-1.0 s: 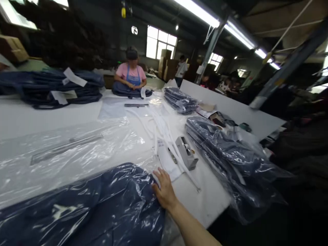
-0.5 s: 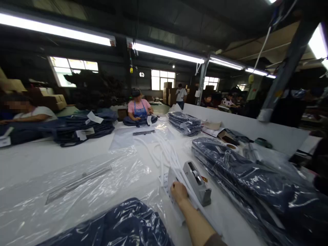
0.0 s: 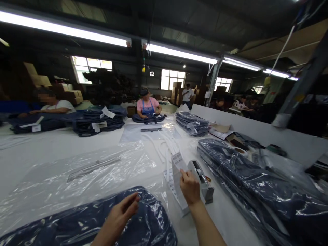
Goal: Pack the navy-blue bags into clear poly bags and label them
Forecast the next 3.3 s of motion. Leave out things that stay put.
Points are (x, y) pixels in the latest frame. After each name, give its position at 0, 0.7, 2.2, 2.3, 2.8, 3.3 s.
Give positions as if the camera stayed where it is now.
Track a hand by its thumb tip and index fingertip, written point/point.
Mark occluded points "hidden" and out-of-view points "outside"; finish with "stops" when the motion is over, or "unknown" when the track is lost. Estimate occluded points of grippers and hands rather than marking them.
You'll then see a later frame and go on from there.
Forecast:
white barcode label sheet: (179, 179) (190, 193) (193, 207) (193, 206) (198, 217) (156, 219)
small barcode sticker: hidden hidden hidden hidden (197, 187) (86, 241)
left hand: (143, 194)/(142, 191) (184, 182)/(184, 182) (183, 188)/(187, 187) (182, 187)/(186, 188) (190, 207)/(208, 209) outside
right hand: (184, 175)/(180, 169) (191, 184)/(191, 175) (193, 194)/(192, 191) (193, 193)/(193, 193) (203, 189)/(202, 187) (88, 239)/(90, 233)

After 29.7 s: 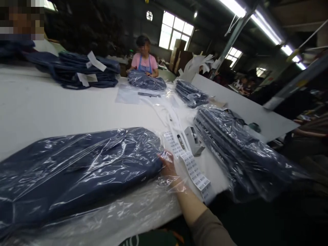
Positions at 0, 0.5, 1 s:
navy bag with handles and tag: (82, 171) (88, 172) (95, 167)
clear poly bag: (87, 188) (90, 199) (91, 197)
right hand: (162, 162)/(158, 157) (150, 180)/(143, 170) (143, 180)/(135, 177)

